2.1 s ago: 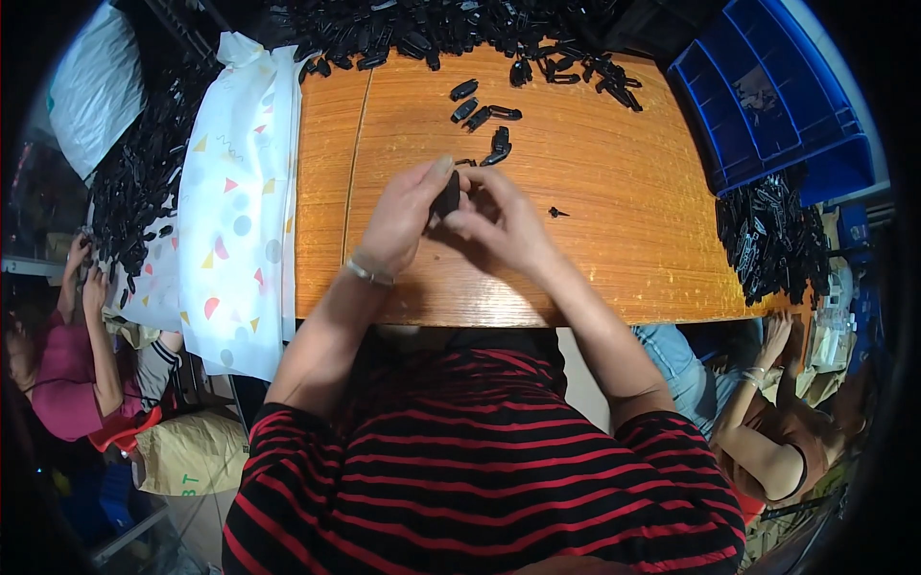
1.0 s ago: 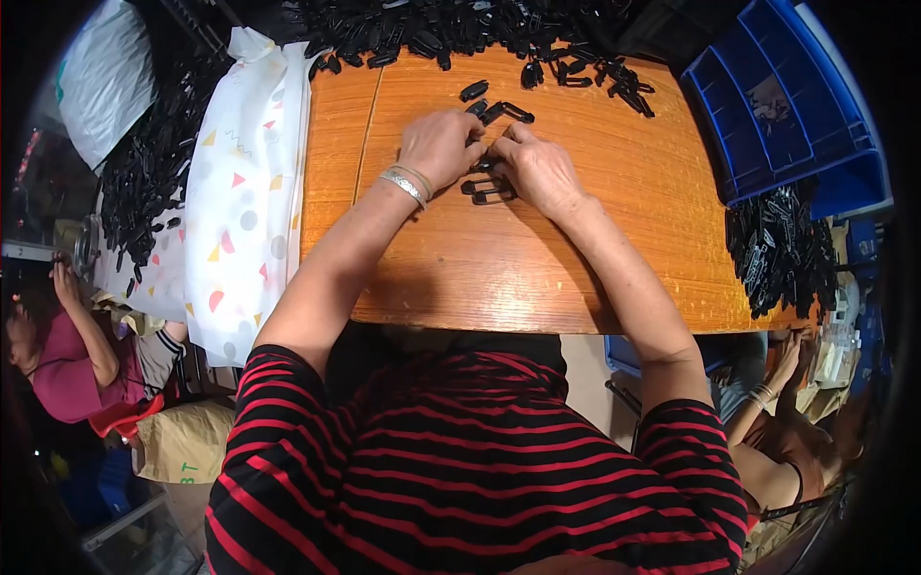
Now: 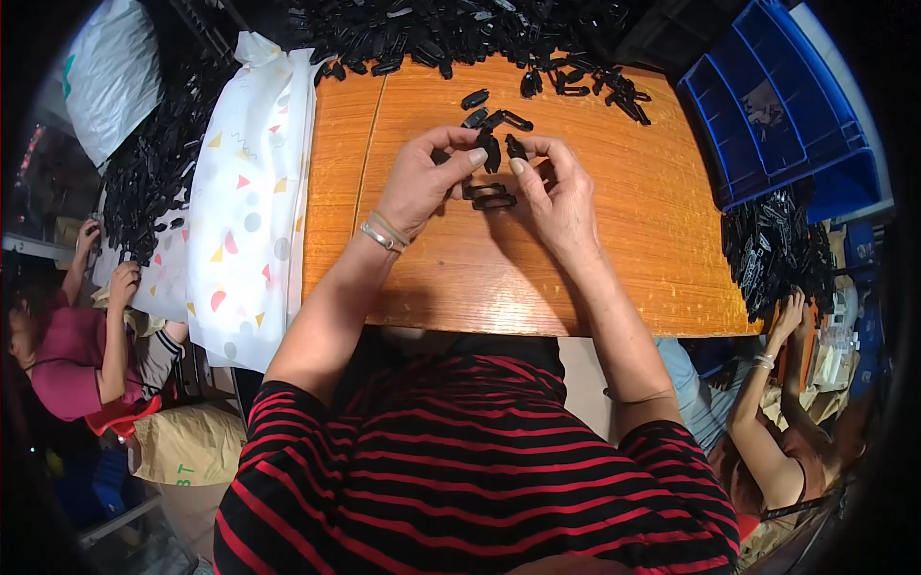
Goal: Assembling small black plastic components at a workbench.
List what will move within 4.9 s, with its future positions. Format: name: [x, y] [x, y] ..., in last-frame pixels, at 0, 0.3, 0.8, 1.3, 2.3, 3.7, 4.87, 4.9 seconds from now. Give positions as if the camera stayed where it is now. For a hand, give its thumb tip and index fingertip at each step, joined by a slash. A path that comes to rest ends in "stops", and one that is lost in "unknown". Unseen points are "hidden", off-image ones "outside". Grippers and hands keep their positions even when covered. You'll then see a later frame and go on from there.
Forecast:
black plastic oval shell: [475, 118] [475, 118] [475, 118] [475, 118] [475, 118] [467, 144] [460, 188] [453, 191]
black plastic oval shell: [489, 151] [438, 170] [386, 199] [274, 293] hidden hidden hidden hidden
black plastic slotted frame: [515, 149] [492, 155] [474, 181] hidden hidden hidden hidden hidden
black plastic slotted frame: [494, 201] [494, 201] [494, 201] [494, 201] [485, 205] [509, 218] [481, 196] [471, 199]
left hand: [481, 155]/[481, 145] [469, 166]/[472, 148] [466, 190]/[466, 162] [408, 216]/[424, 197] [383, 333]/[381, 323] [464, 149]/[464, 135] [458, 180]/[476, 173] [449, 180]/[470, 180]
right hand: [515, 163]/[522, 149] [492, 169]/[496, 148] [476, 192]/[481, 168] [413, 245]/[416, 191] [495, 209]/[493, 192] [517, 230]/[519, 212] [466, 205]/[480, 173] [463, 207]/[479, 173]

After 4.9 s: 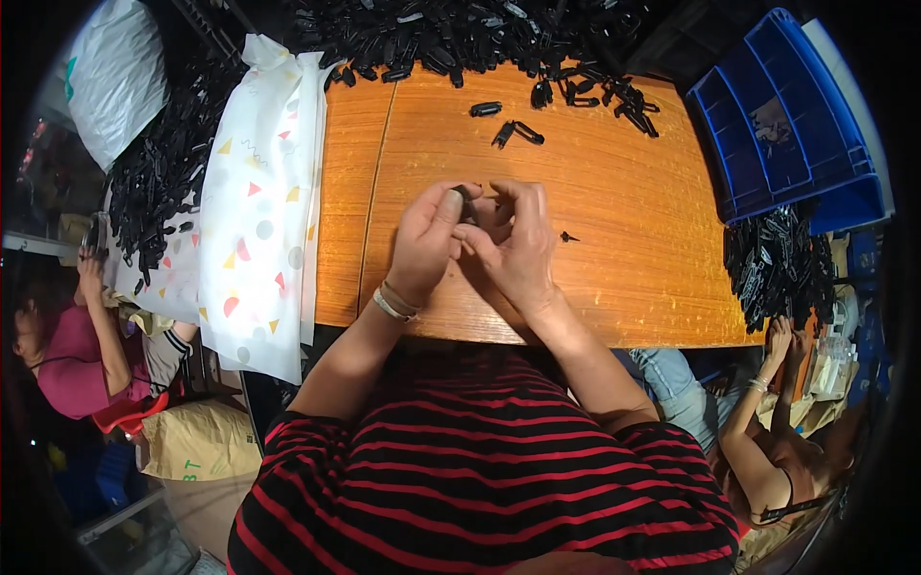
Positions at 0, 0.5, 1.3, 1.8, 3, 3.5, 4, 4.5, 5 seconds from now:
black plastic oval shell: [485, 109] [485, 109] [485, 109] [485, 109] [485, 109] [485, 109] [487, 109] [483, 124] [480, 156]
black plastic oval shell: [465, 204] [455, 230] hidden hidden hidden hidden hidden hidden hidden
black plastic oval shell: [502, 135] [502, 135] [487, 131] [499, 150] [499, 158] [480, 192] hidden hidden hidden
black plastic slotted frame: [528, 134] [528, 134] [528, 134] [528, 134] [528, 134] [528, 134] [490, 145] [510, 129] [489, 135]
black plastic slotted frame: [495, 202] [495, 202] [532, 194] [509, 146] [510, 167] hidden hidden hidden hidden
left hand: [461, 194]/[481, 194] [453, 192]/[470, 215] [487, 140]/[471, 131] [500, 157]/[497, 142] [495, 168]/[500, 147] [464, 167]/[483, 171] [471, 107]/[464, 119] [485, 131]/[486, 117] [485, 165]/[486, 151]
right hand: [473, 220]/[490, 188] [454, 247]/[465, 210] [516, 189]/[523, 179] [506, 156]/[514, 143] [501, 175]/[510, 156] [461, 201]/[476, 171] [493, 154]/[491, 132] [506, 148]/[507, 124] [500, 145]/[501, 123]

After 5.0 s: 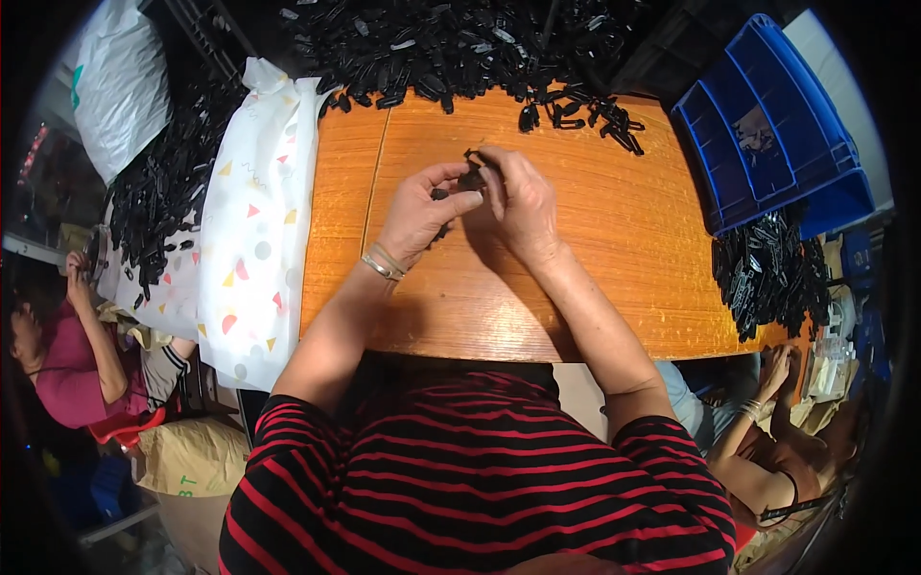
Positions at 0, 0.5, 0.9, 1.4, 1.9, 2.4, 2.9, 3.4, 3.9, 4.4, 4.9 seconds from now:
black plastic oval shell: [469, 180] [449, 162] [453, 175] [445, 189] [413, 263] hidden hidden hidden hidden hidden hidden
black plastic slotted frame: [475, 160] [474, 168] [467, 172] [460, 196] hidden hidden hidden hidden hidden hidden hidden
black plastic oval shell: [528, 118] [528, 118] [528, 118] [528, 118] [528, 118] [531, 119] [483, 160] [487, 190] [455, 193] [458, 213] [447, 207]
left hand: [474, 189]/[475, 175] [450, 168]/[452, 156] [447, 176]/[453, 163] [449, 196]/[451, 172] [402, 238]/[422, 253] [303, 392]/[298, 396] [342, 432]/[333, 425] [483, 195]/[481, 179] [453, 195]/[452, 191] [452, 211]/[464, 201] [445, 208]/[454, 193]
right hand: [488, 169]/[489, 148] [481, 181]/[485, 165] [474, 185]/[477, 169] [460, 209]/[464, 187] [407, 281]/[411, 241] [529, 131]/[540, 114] [483, 166]/[483, 152] [496, 173]/[495, 168] [495, 191]/[490, 185] [472, 202]/[472, 190] [472, 212]/[473, 196]

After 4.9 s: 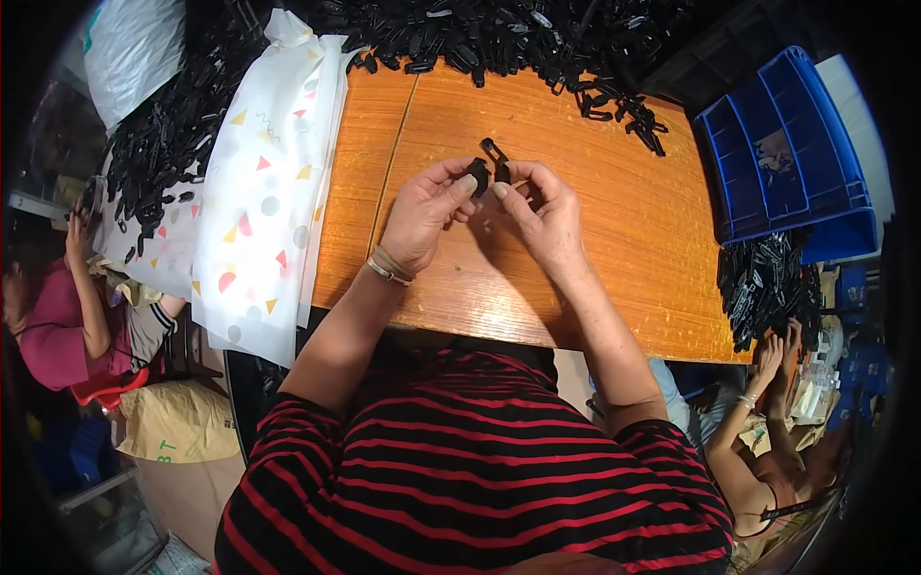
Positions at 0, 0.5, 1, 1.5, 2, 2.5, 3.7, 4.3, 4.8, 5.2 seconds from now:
black plastic slotted frame: [474, 183] [474, 183] [474, 183] [468, 173] [549, 157] [555, 170] hidden hidden hidden hidden
black plastic oval shell: [475, 178] [476, 184] [450, 226] hidden hidden hidden hidden hidden hidden hidden
black plastic slotted frame: [494, 151] [494, 151] [494, 151] [490, 151] [542, 146] [588, 144] stops
left hand: [469, 179]/[478, 167] [472, 193]/[480, 173] [443, 201]/[460, 222] [340, 317]/[345, 345] [284, 367]/[274, 363] [376, 115]/[380, 102] [388, 77]/[384, 60] [388, 76]/[394, 60] [391, 33]/[363, 19] [355, 4]/outside
right hand: [497, 188]/[498, 172] [484, 201]/[492, 184] [433, 242]/[451, 208] [462, 201]/[474, 162] [554, 161]/[564, 151] [551, 70]/[568, 56] [501, 90]/[502, 71] stops

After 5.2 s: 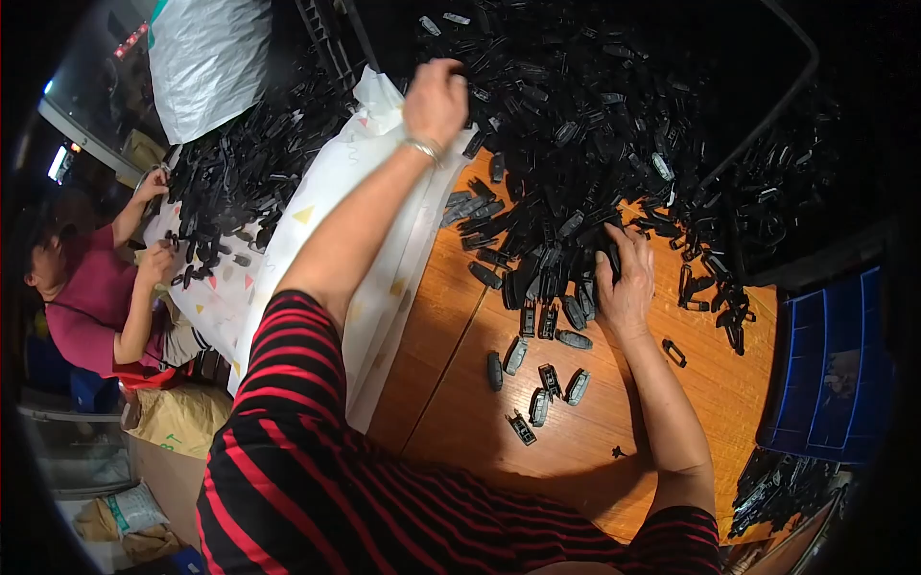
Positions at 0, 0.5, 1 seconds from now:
left hand: [464, 84]/[453, 70] [479, 83]/[457, 73] [522, 135]/[518, 114]

